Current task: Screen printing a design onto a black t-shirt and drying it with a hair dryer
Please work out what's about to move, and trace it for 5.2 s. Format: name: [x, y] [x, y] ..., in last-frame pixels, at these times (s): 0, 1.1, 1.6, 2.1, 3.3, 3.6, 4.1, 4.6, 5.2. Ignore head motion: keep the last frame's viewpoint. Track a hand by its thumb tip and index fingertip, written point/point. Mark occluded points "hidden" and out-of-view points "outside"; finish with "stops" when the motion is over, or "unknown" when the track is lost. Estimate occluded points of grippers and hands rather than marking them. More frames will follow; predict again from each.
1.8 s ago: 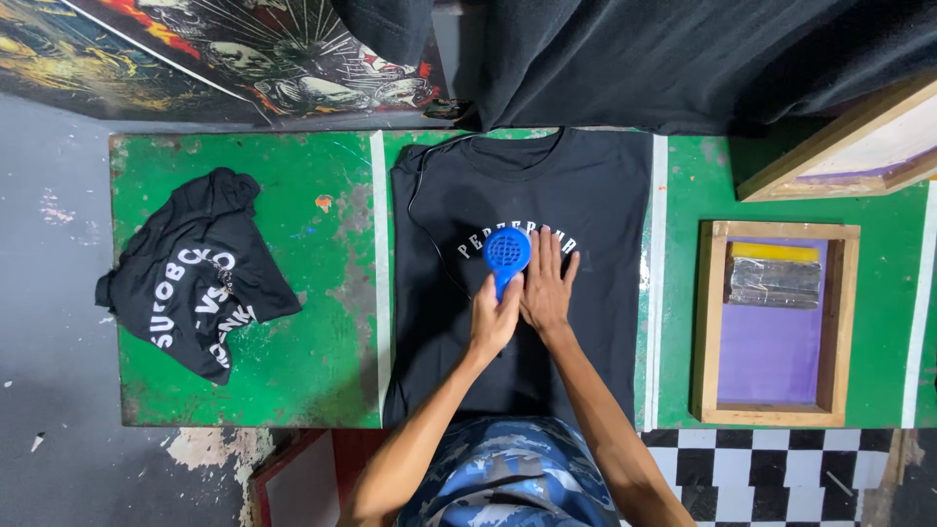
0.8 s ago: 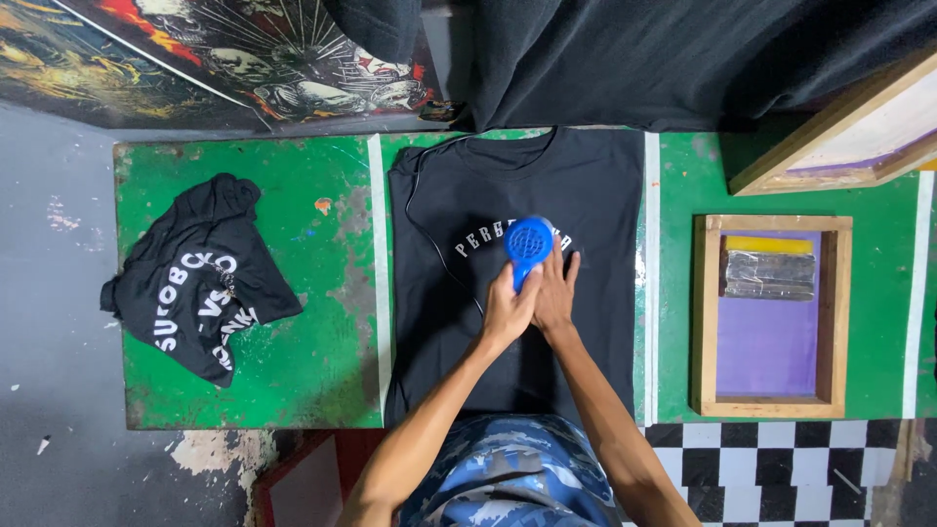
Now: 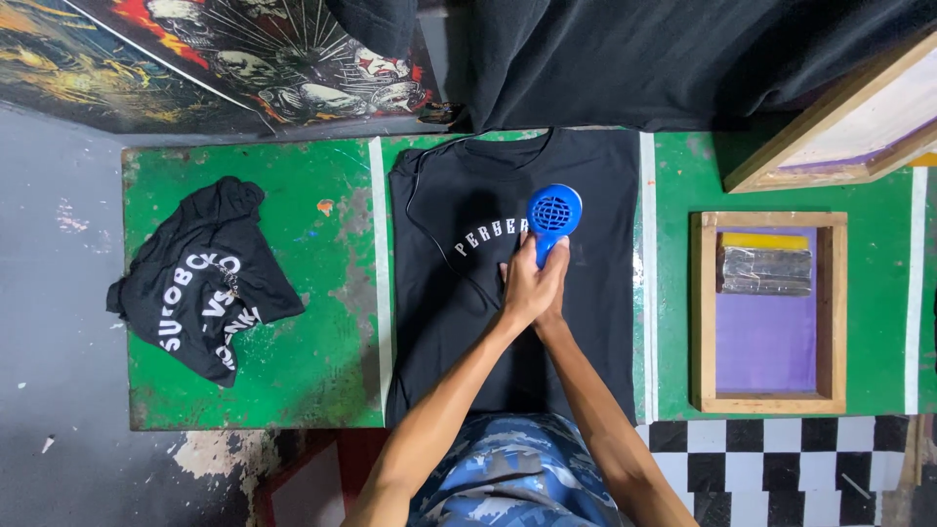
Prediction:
blue hair dryer: [552, 217] [555, 229] [525, 273] [539, 237] [433, 228] [428, 286] [455, 218] [444, 295] [460, 231]
left hand: [563, 240]/[553, 241] [566, 252]/[557, 254] [535, 297]/[529, 304] [548, 258]/[518, 237] [448, 250]/[448, 272] [442, 302]/[441, 316] [464, 274]/[458, 285] [456, 313]/[451, 331] [469, 272]/[461, 289]
right hand: [524, 269]/[539, 233] [530, 273]/[540, 238] [538, 277]/[564, 240] [514, 270]/[527, 231] [430, 320]/[426, 282] [448, 306]/[445, 266] [443, 308]/[441, 264] [469, 277]/[481, 241] [453, 303]/[453, 267]

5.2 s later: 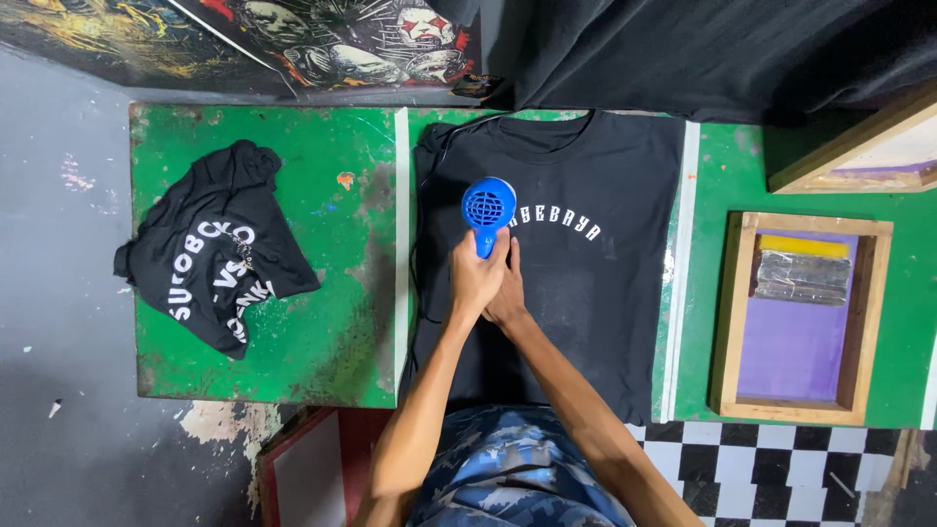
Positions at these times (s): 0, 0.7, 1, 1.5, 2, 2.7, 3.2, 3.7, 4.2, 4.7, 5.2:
blue hair dryer: [488, 209] [481, 243] [512, 198] [495, 269] [518, 185] [526, 238] [540, 201] [526, 241] [556, 162] [528, 256] [566, 175]
left hand: [494, 254]/[484, 271] [494, 263]/[484, 281] [514, 244]/[505, 263] [509, 285]/[500, 305] [532, 208]/[530, 225] [539, 258]/[531, 270] [551, 224]/[544, 236] [539, 261]/[528, 276] [552, 246]/[540, 258] [538, 279]/[526, 295] [571, 207]/[565, 225]
right hand: [470, 282]/[473, 245] [483, 267]/[489, 228] [481, 272]/[492, 243] [504, 252]/[520, 210] [498, 265]/[506, 229] [519, 248]/[526, 211] [524, 245]/[532, 209] [528, 245]/[537, 208] [511, 256]/[522, 223] [537, 241]/[552, 207] [531, 254]/[538, 217]

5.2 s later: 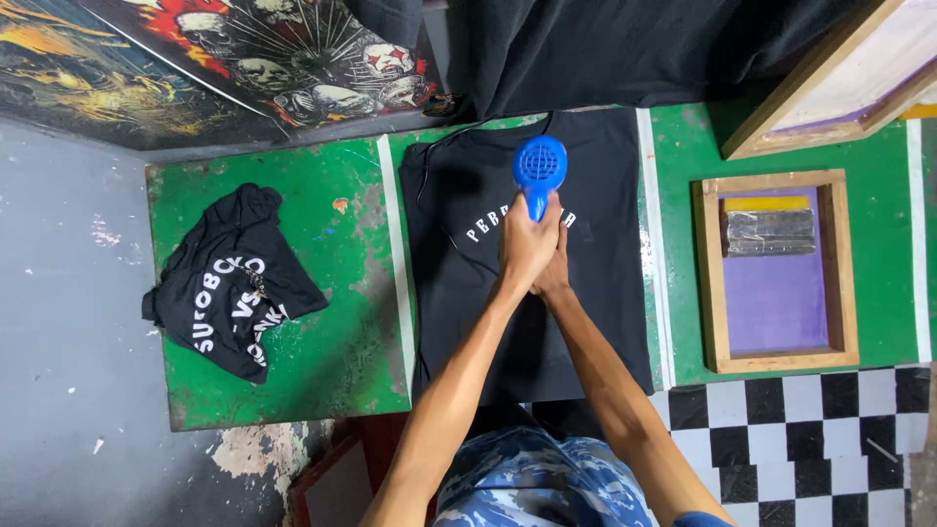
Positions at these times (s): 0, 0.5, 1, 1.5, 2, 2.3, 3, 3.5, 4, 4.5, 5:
blue hair dryer: [539, 170] [530, 253] [549, 201] [529, 256] [522, 202] [507, 255] [483, 206] [478, 276] [470, 165] [476, 290] [482, 234]
left hand: [549, 198]/[546, 215] [541, 271]/[534, 287] [558, 221]/[548, 232] [543, 275]/[537, 289] [538, 218]/[502, 211] [522, 271]/[517, 290] [499, 224]/[496, 239] [494, 290]/[492, 309] [493, 185]/[488, 210] [491, 307]/[487, 325] [498, 253]/[494, 268]
right hand: [526, 256]/[528, 222] [538, 255]/[544, 217] [532, 258]/[533, 228] [537, 262]/[544, 217] [498, 256]/[494, 223] [518, 259]/[525, 218] [487, 268]/[480, 232] [502, 252]/[512, 215] [476, 277]/[467, 241] [501, 241]/[510, 206] [484, 263]/[480, 230]

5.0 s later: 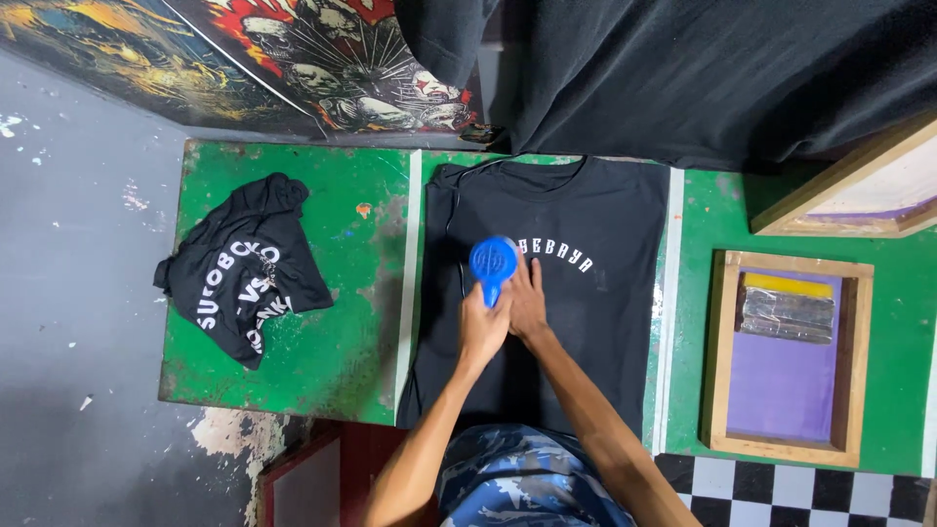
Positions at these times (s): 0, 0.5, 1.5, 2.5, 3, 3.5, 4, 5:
blue hair dryer: [493, 265] [498, 247] [526, 217] [504, 287] [535, 208] [502, 319] [562, 235] [538, 278]
left hand: [506, 286]/[499, 300] [508, 264]/[500, 284] [533, 240]/[526, 262] [513, 304]/[509, 320] [542, 231]/[536, 250] [511, 337]/[503, 357] [576, 257]/[543, 241] [548, 298]/[540, 311]
right hand: [491, 291]/[493, 258] [488, 287]/[494, 251] [509, 282]/[521, 253] [512, 288]/[523, 249] [512, 278]/[512, 252] [539, 277]/[556, 245] [529, 285]/[540, 248] [542, 290]/[554, 253]

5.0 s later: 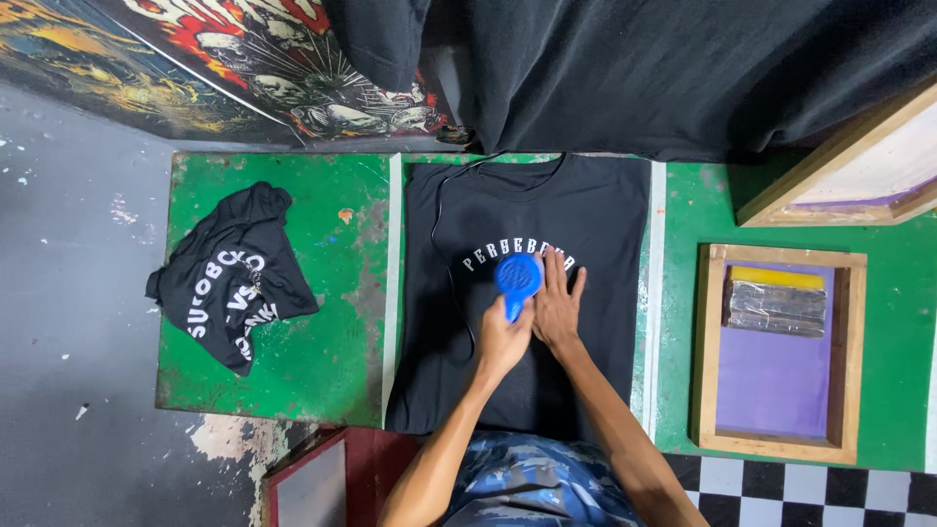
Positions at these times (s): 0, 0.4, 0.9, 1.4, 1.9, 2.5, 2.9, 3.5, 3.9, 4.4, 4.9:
blue hair dryer: [517, 281] [564, 224] [492, 309] [568, 240] [517, 286] [548, 265] [537, 266] [483, 306] [560, 253] [485, 318] [543, 262]
left hand: [528, 301]/[521, 313] [567, 247]/[559, 265] [501, 326]/[494, 347] [573, 260]/[544, 246] [523, 304]/[516, 321] [552, 290]/[540, 296] [545, 288]/[537, 296] [492, 326]/[488, 339] [569, 275]/[543, 248] [495, 337]/[486, 351] [549, 285]/[537, 285]
right hand: [526, 292]/[536, 254] [523, 295]/[538, 255] [539, 303]/[558, 270] [522, 295]/[533, 258] [542, 302]/[560, 269] [533, 289]/[558, 255] [527, 301]/[535, 266] [514, 288]/[534, 255] [524, 286]/[532, 252] [542, 295]/[561, 263] [516, 289]/[521, 256]

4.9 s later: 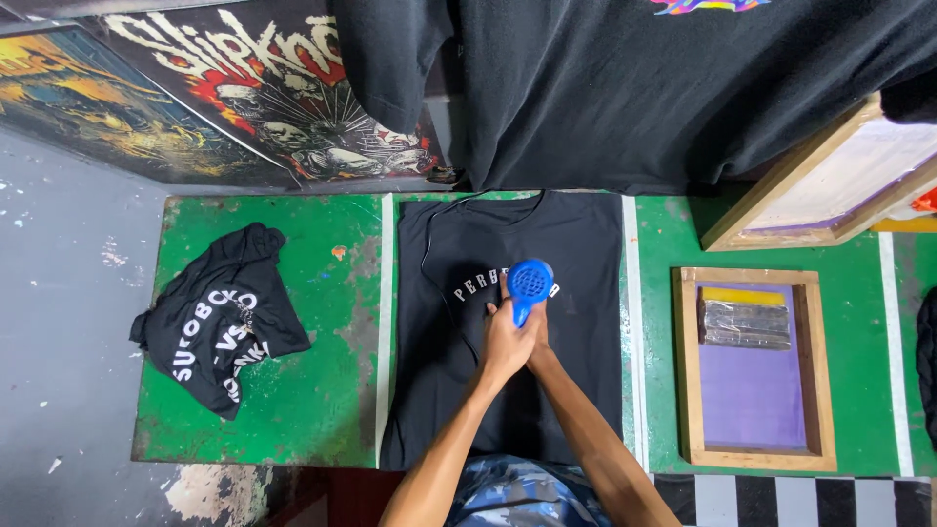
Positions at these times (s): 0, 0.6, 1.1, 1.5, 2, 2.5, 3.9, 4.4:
blue hair dryer: [529, 287] [492, 312] [482, 326] [518, 270] [471, 338] [502, 287] [485, 274] [462, 328]
left hand: [536, 307]/[524, 309] [502, 331]/[495, 339] [492, 345]/[484, 357] [531, 287]/[520, 298] [481, 356]/[474, 372] [511, 302]/[501, 319] [489, 288]/[481, 310] [471, 344]/[466, 365]
right hand: [503, 317]/[506, 285] [513, 313]/[527, 280] [504, 314]/[517, 281] [508, 308]/[510, 282] [523, 319]/[539, 286] [491, 309]/[491, 289] [480, 317]/[476, 282] [495, 315]/[505, 282]

